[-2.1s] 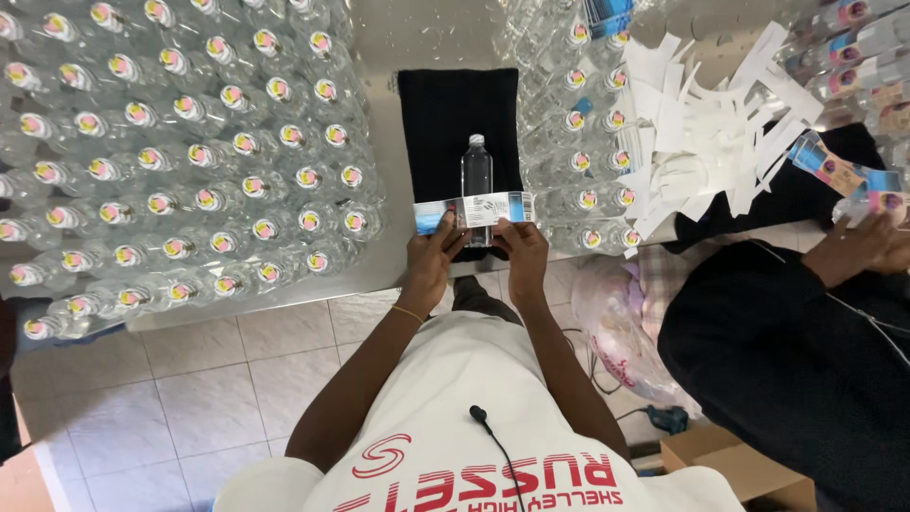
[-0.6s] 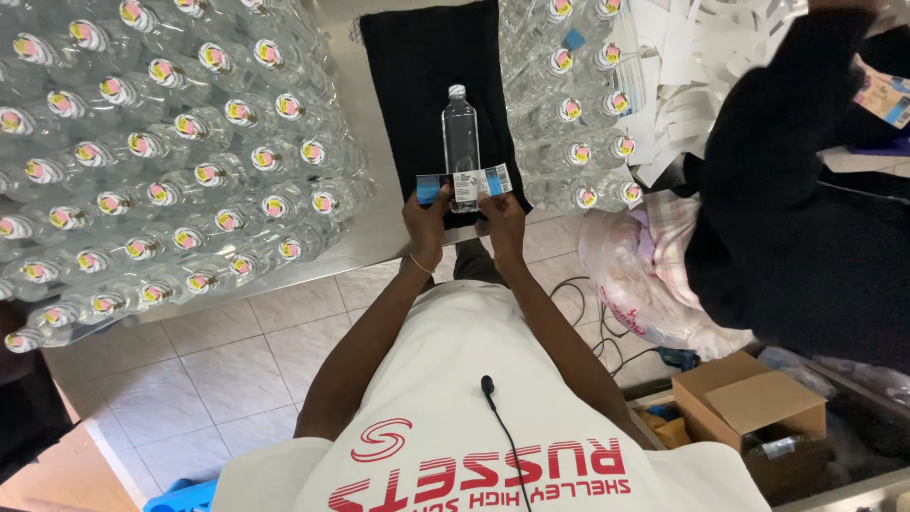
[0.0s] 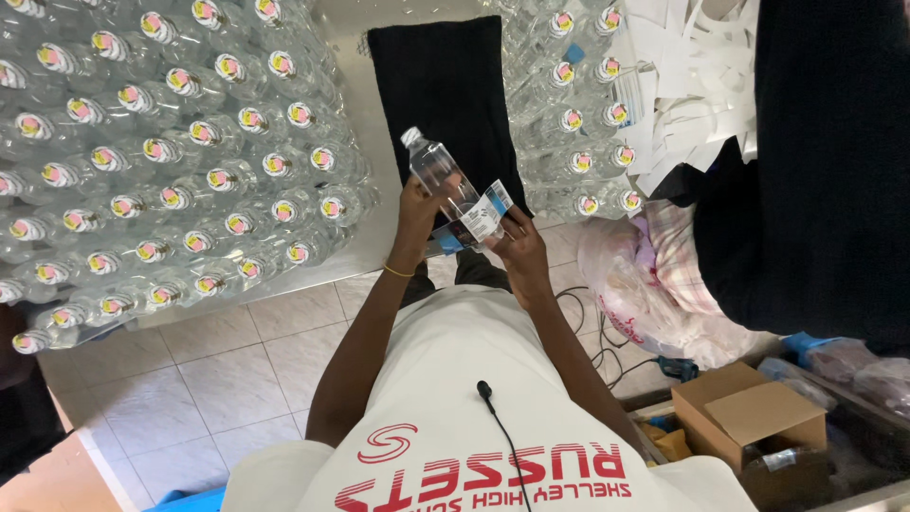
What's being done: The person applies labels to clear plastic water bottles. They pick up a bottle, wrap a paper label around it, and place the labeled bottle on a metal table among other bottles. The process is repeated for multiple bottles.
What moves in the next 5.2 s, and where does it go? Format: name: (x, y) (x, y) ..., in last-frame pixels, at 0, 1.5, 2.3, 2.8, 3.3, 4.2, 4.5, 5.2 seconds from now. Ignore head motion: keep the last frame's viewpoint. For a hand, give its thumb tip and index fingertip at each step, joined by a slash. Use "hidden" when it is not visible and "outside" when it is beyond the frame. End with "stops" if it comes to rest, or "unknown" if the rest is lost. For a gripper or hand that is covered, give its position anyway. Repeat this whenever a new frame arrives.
clear plastic water bottle: (448, 185) (428, 245) (352, 236) stops
clear plastic water bottle: (564, 203) (564, 203) (564, 203) (564, 203) (555, 203) (444, 172) (459, 164) (451, 156)
blue, black and white label: (476, 220) (431, 252) hidden hidden hidden hidden hidden hidden
blue, black and white label: hidden outside outside outside outside (491, 146) (477, 155) (463, 178)
left hand: (456, 183)/(442, 173) (452, 255)/(427, 214) (400, 261)/(400, 250) (519, 152)/(536, 143) (577, 223)/(568, 194) (453, 114)/(432, 101) (442, 118)/(452, 106) (429, 159)/(436, 148)
right hand: (481, 239)/(505, 204) (425, 278)/(426, 215) (382, 270)/(387, 224) outside outside (530, 201)/(530, 177) (504, 208)/(496, 190) (468, 191)/(478, 161)

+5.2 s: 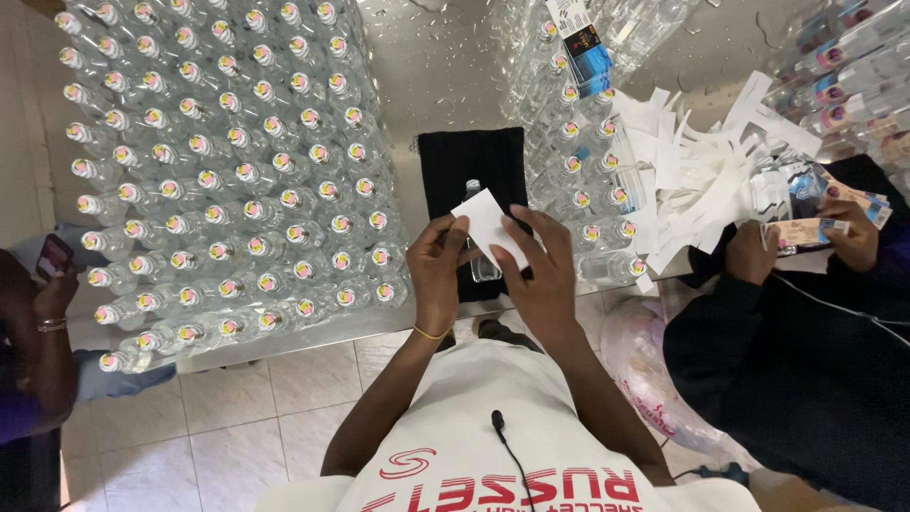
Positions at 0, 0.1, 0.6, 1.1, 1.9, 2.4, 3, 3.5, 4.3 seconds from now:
blue, black and white label: (491, 232) (487, 228) (493, 241) (508, 246) (508, 264) (536, 264) (790, 220) (693, 179) (495, 271)
left hand: (463, 219)/(469, 212) (466, 227)/(471, 222) (476, 234)/(478, 224) (491, 241)/(494, 238) (487, 242)/(484, 226) (546, 274)/(533, 227) (615, 87)/(631, 85) (644, 162)/(657, 181) (481, 271)/(480, 274)
right hand: (494, 243)/(503, 218) (479, 234)/(491, 204) (481, 244)/(481, 219) (514, 240)/(512, 236) (526, 242)/(524, 234) (539, 266)/(534, 258) (830, 277)/(828, 267) (703, 217)/(674, 197) (525, 284)/(518, 282)

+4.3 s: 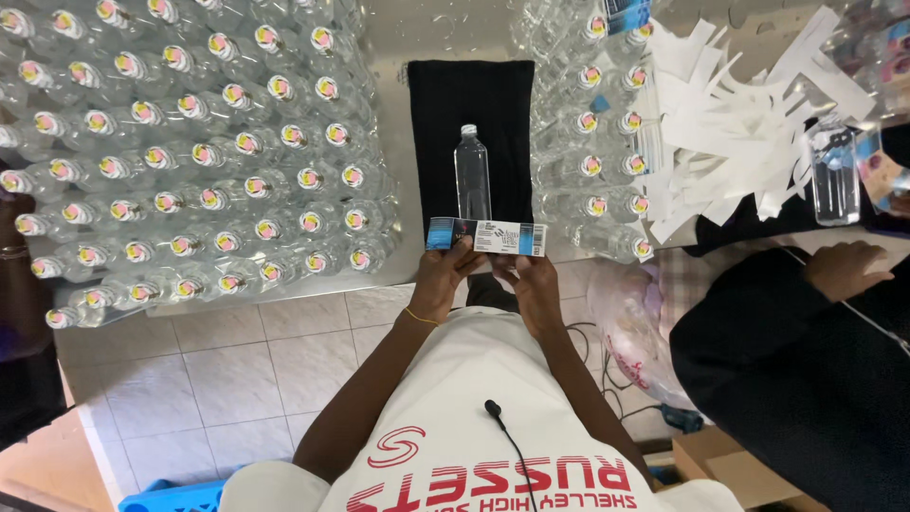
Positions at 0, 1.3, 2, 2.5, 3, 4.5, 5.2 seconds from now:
clear plastic water bottle: (473, 182) (473, 182) (473, 182) (459, 223) (505, 183) outside outside
blue, black and white label: (486, 238) (471, 220) (472, 217) (489, 247) (486, 213) outside outside
left hand: (471, 235)/(471, 238) (457, 220)/(451, 222) (461, 217)/(455, 223) (467, 213)/(449, 201) (504, 235)/(448, 185) outside (486, 18)/(471, 28)
right hand: (519, 253)/(512, 247) (490, 210)/(493, 214) (469, 226)/(500, 208) (505, 266)/(532, 229) (479, 240)/(496, 181) (678, 107)/(698, 78) (642, 15)/(659, 5)

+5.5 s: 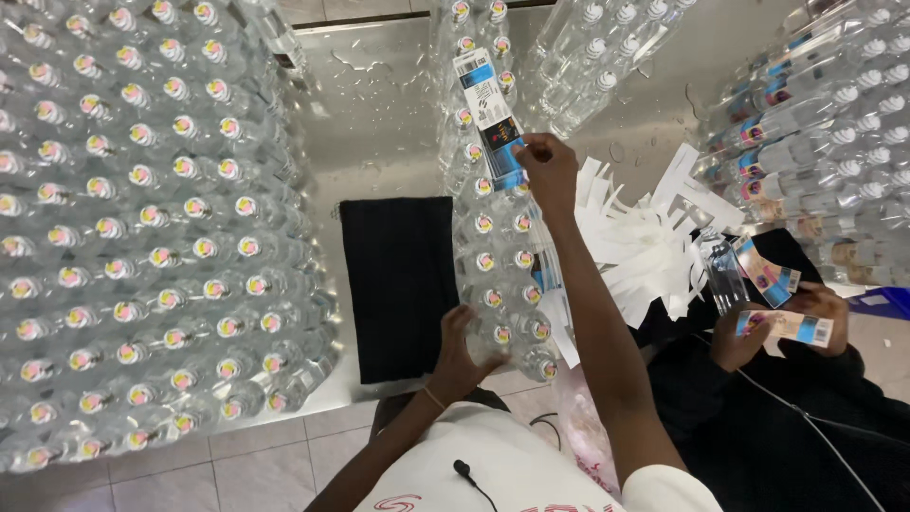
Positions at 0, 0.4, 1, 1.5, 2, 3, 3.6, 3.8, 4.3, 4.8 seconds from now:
clear plastic water bottle: (491, 327) (480, 325) (395, 308) (388, 317) stops
blue, black and white label: (493, 121) (532, 116) (437, 298) (414, 334) (384, 368) (428, 369) (389, 390) (398, 388) (393, 394) (387, 347)
left hand: (509, 357)/(476, 311) (498, 341)/(473, 308) (396, 284)/(373, 270) (386, 314)/(378, 280) (351, 339)/(348, 327) (416, 414)/(399, 349) (372, 378)/(375, 356) (363, 368)/(363, 347) (385, 376)/(383, 365) (357, 334)/(349, 317)
right hand: (512, 150)/(520, 144) (546, 150)/(551, 152) (465, 359)/(461, 334) (430, 384)/(413, 369) (453, 392)/(454, 372) (468, 332)/(479, 311) (362, 398)/(364, 373) (362, 397)/(367, 368) (378, 386)/(379, 366) (470, 358)/(460, 349)

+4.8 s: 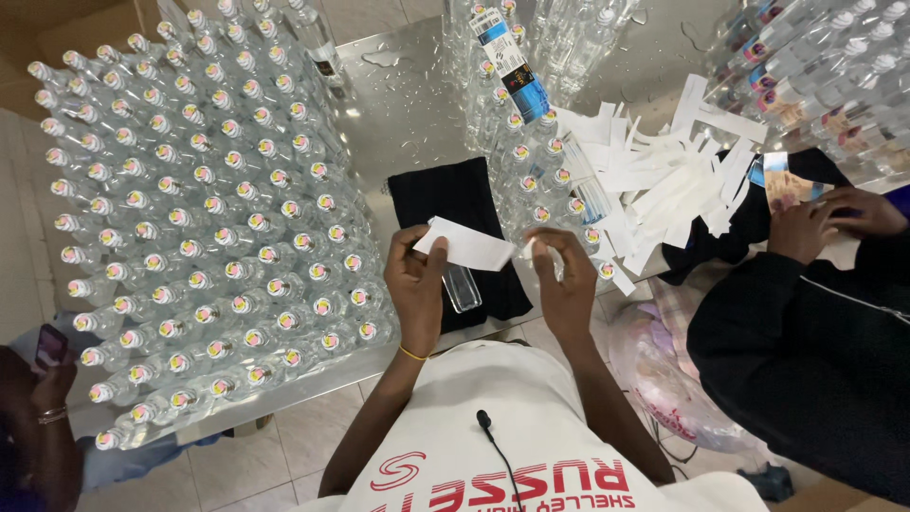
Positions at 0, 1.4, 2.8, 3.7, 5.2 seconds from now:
blue, black and white label: (466, 246) (510, 242) (575, 239) (715, 234) (462, 267)
left hand: (438, 243)/(429, 230) (499, 240)/(508, 234) (557, 211)/(566, 212) (568, 125)/(577, 125) (444, 273)/(438, 267)
right hand: (541, 240)/(530, 236) (516, 240)/(506, 241) (605, 235)/(596, 235) (779, 288)/(771, 287) (486, 276)/(484, 276)

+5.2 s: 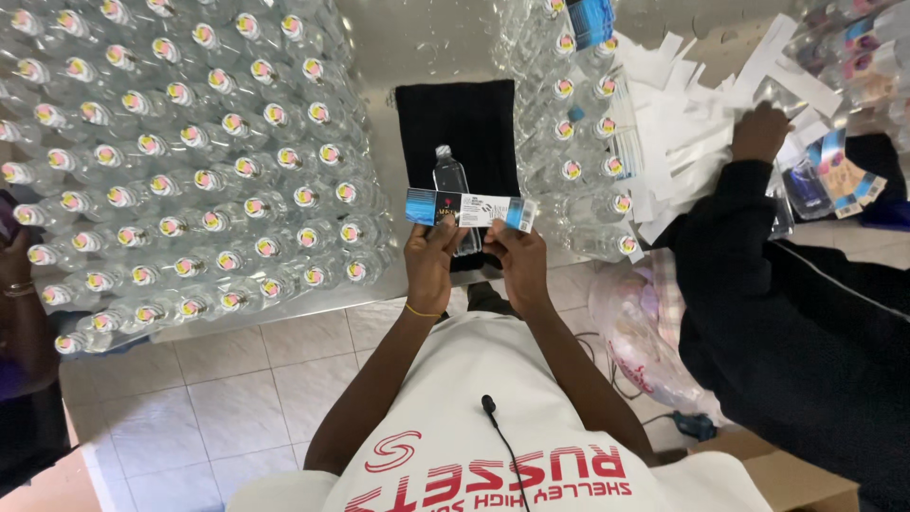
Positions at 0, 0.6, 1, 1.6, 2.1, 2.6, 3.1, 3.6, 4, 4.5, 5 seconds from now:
clear plastic water bottle: (455, 199) (455, 199) (455, 199) (457, 197) (467, 227) (482, 191) (453, 160) outside outside stops
blue, black and white label: (471, 210) (458, 232) (458, 233) (475, 222) (496, 247) (477, 226) (448, 195) outside outside stops
left hand: (450, 216)/(444, 207) (442, 235)/(435, 238) (441, 236)/(435, 240) (450, 233)/(440, 231) (478, 217)/(449, 205) (474, 225)/(429, 185) (471, 207)/(436, 173) (485, 247)/(465, 213) (475, 259)/(456, 217) (519, 218)/(508, 183) (574, 210)/(532, 122)
right hand: (495, 224)/(492, 223) (474, 230)/(479, 239) (476, 230)/(480, 237) (461, 235)/(488, 227) (492, 271)/(502, 236) (463, 249)/(472, 206) (443, 208)/(447, 165) outside outside (592, 22)/(610, 15) outside

